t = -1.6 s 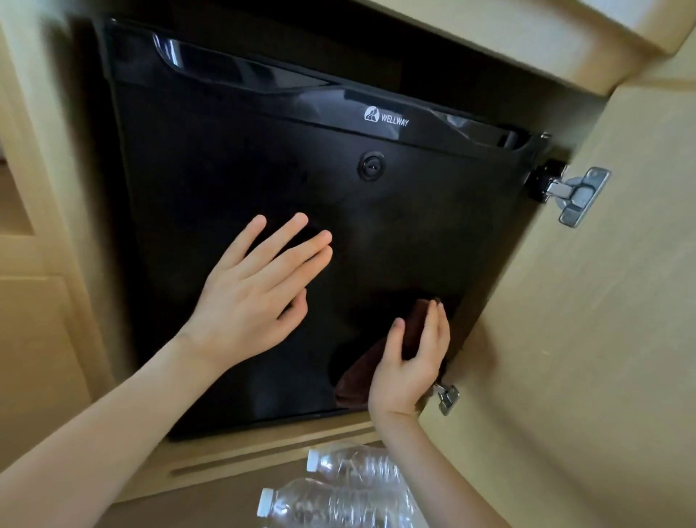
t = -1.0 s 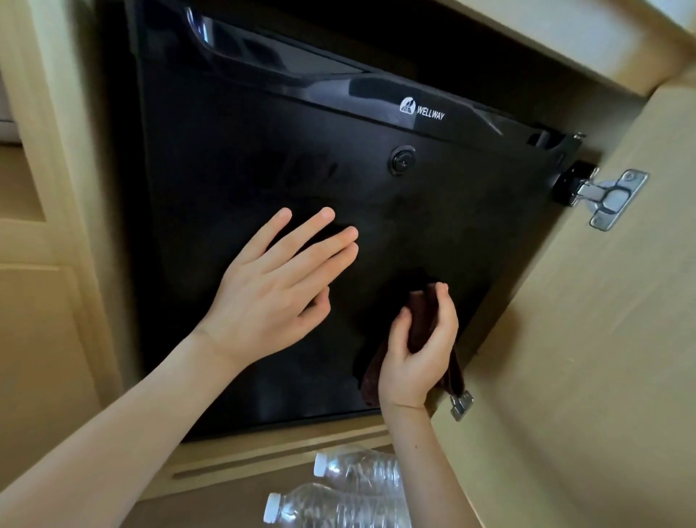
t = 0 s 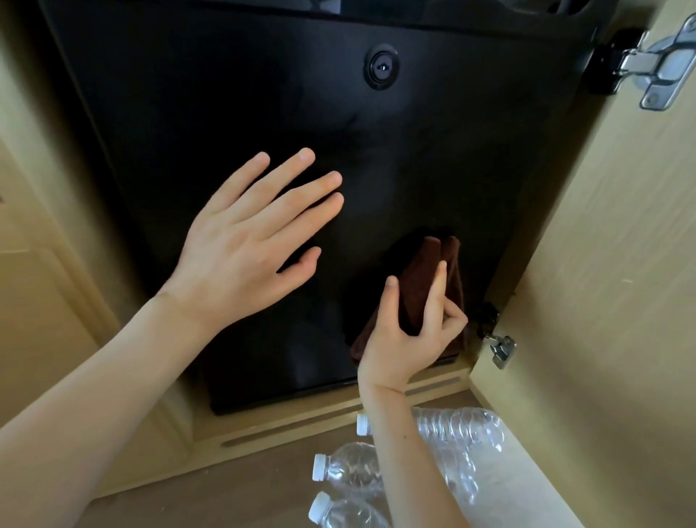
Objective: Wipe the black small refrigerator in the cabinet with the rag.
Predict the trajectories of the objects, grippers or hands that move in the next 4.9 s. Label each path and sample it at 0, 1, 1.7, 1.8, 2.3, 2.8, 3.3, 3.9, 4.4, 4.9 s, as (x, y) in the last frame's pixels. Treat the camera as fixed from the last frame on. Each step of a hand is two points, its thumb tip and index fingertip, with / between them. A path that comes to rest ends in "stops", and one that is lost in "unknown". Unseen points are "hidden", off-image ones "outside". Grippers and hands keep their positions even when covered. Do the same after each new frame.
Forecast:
dark brown rag: (415, 296) (340, 341) (338, 351) (333, 349) (325, 380) (301, 380) (275, 334) (244, 337) (224, 294) (249, 258)
left hand: (309, 227)/(326, 183) (285, 228)/(298, 178) (285, 232)/(300, 177) (285, 230)/(300, 177) (270, 252)/(286, 203) (251, 269)/(270, 219) (223, 220)/(226, 125) (200, 203)/(206, 100) (202, 204)/(208, 102) (176, 177)/(188, 93)
right hand: (392, 281)/(439, 266) (348, 306)/(398, 300) (357, 321)/(394, 315) (351, 311)/(390, 306) (336, 351)/(373, 347) (312, 347)/(356, 344) (253, 312)/(303, 295) (215, 318)/(260, 295) (195, 263)/(254, 241) (227, 217)/(291, 192)

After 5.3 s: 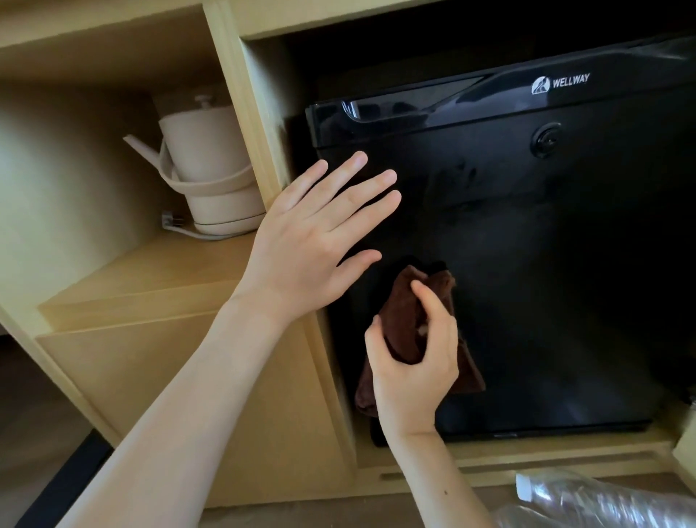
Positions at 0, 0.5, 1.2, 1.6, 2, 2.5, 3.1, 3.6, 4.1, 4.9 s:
dark brown rag: (413, 337) (392, 355) (401, 365) (414, 402) (429, 366) (441, 335) (475, 353) (493, 331) (515, 295) (544, 350)
left hand: (374, 240)/(385, 184) (374, 238)/(388, 184) (374, 237)/(388, 183) (377, 236)/(389, 183) (376, 235)/(388, 183) (376, 238)/(392, 182) (386, 238)/(407, 184) (402, 252)/(424, 198) stops
right hand: (378, 317)/(415, 285) (361, 336)/(394, 309) (372, 343)/(412, 323) (402, 362)/(450, 357) (409, 335)/(454, 316) (413, 307)/(458, 284) (452, 323)/(492, 301) (477, 297)/(517, 275) (497, 249)/(539, 227) (563, 304)/(613, 296)

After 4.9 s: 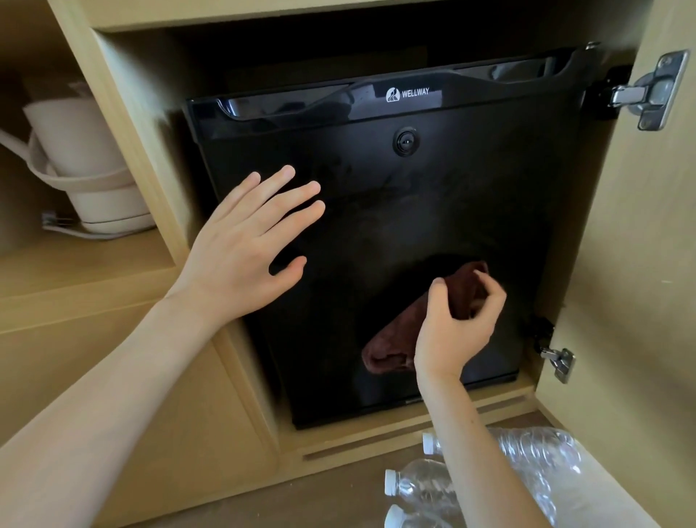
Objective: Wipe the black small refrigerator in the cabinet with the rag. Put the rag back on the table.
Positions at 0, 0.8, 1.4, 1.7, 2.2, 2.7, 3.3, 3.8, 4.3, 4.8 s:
dark brown rag: (424, 321) (389, 387) (327, 398) (363, 443) hidden hidden hidden hidden hidden hidden
left hand: (300, 245)/(314, 195) (302, 244)/(315, 197) (313, 302)/(319, 283) (276, 390)/(278, 368) unknown
right hand: (437, 281)/(471, 271) (397, 358)/(425, 352) (334, 366)/(360, 343) (360, 408)/(388, 367) unknown

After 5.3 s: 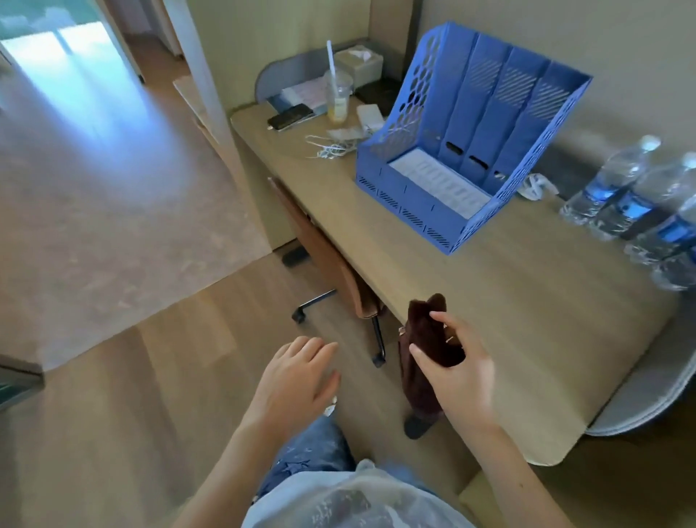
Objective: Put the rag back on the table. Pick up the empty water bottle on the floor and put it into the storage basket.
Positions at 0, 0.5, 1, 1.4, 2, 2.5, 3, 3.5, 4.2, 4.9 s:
dark brown rag: (428, 354) (400, 233) (401, 262) (405, 271) (412, 262) (414, 266) (414, 266) (414, 266) hidden hidden
left hand: (333, 374)/(335, 358) (340, 238)/(348, 230) (366, 249)/(374, 244) (383, 268)/(400, 249) (394, 269)/(409, 251) (409, 215)/(417, 210) (407, 267)/(422, 261) (508, 499)/(538, 508) outside unknown
right hand: (411, 348)/(429, 316) (404, 224)/(426, 209) (423, 275)/(439, 280) (412, 286)/(443, 272) (402, 274)/(423, 259) (442, 245)/(453, 244) (437, 316)/(464, 317) outside outside unknown

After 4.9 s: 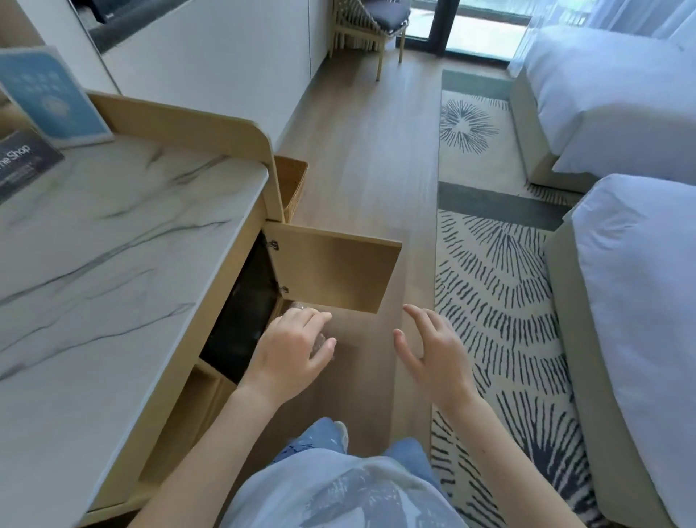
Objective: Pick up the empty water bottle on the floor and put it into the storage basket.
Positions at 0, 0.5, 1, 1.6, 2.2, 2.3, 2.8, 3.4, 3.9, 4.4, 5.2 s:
empty clear plastic bottle: (311, 364) (311, 364) (311, 364) (311, 364) (311, 364) (311, 364) (312, 368) (305, 375) (288, 339) (262, 250) (343, 164)
empty clear plastic bottle: (303, 348) (303, 348) (303, 348) (303, 348) (303, 348) (303, 348) (306, 354) (299, 352) (290, 294) (289, 169) (417, 128)
left hand: (330, 338)/(325, 322) (331, 259)/(318, 254) (333, 274)/(318, 287) (293, 351)/(286, 354) (309, 365)/(304, 367) (309, 366)/(304, 367) (308, 363)/(308, 373) (303, 367)/(301, 378) (295, 324)/(275, 340) (298, 229)/(254, 240) (375, 160)/(347, 134)
right hand: (398, 332)/(406, 310) (377, 229)/(372, 219) (344, 236)/(329, 229) (300, 322)/(292, 319) (307, 352)/(298, 345) (308, 352)/(298, 345) (310, 357)/(300, 348) (303, 356)/(292, 346) (304, 303)/(291, 288) (312, 196)/(294, 166) (413, 159)/(423, 127)

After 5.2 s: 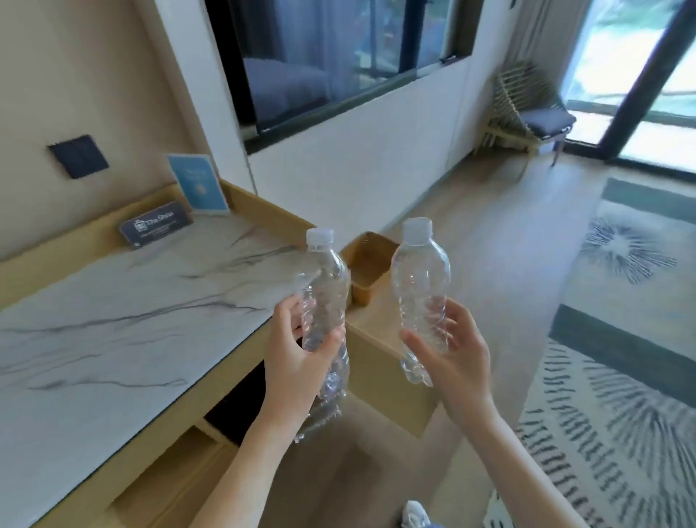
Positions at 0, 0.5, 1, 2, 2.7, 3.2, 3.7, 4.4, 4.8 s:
empty clear plastic bottle: (324, 316) (575, 361) outside (609, 152) (502, 139) (427, 164) (391, 207) (362, 270) (360, 289)
empty clear plastic bottle: (420, 302) outside outside (675, 133) (517, 117) (439, 140) (403, 190) (371, 257) (367, 277)
left hand: (343, 328)/(312, 298) (610, 389)/(586, 334) outside (630, 143)/(616, 131) (517, 126)/(502, 126) (436, 151)/(422, 153) (397, 194)/(385, 200) (367, 261)/(357, 265) (364, 279)/(354, 285)
right hand: (400, 336)/(426, 304) (676, 440)/outside outside (664, 139)/(675, 135) (523, 122)/(518, 119) (444, 144)/(443, 144) (405, 192)/(405, 192) (372, 258)/(372, 259) (367, 278)/(368, 277)

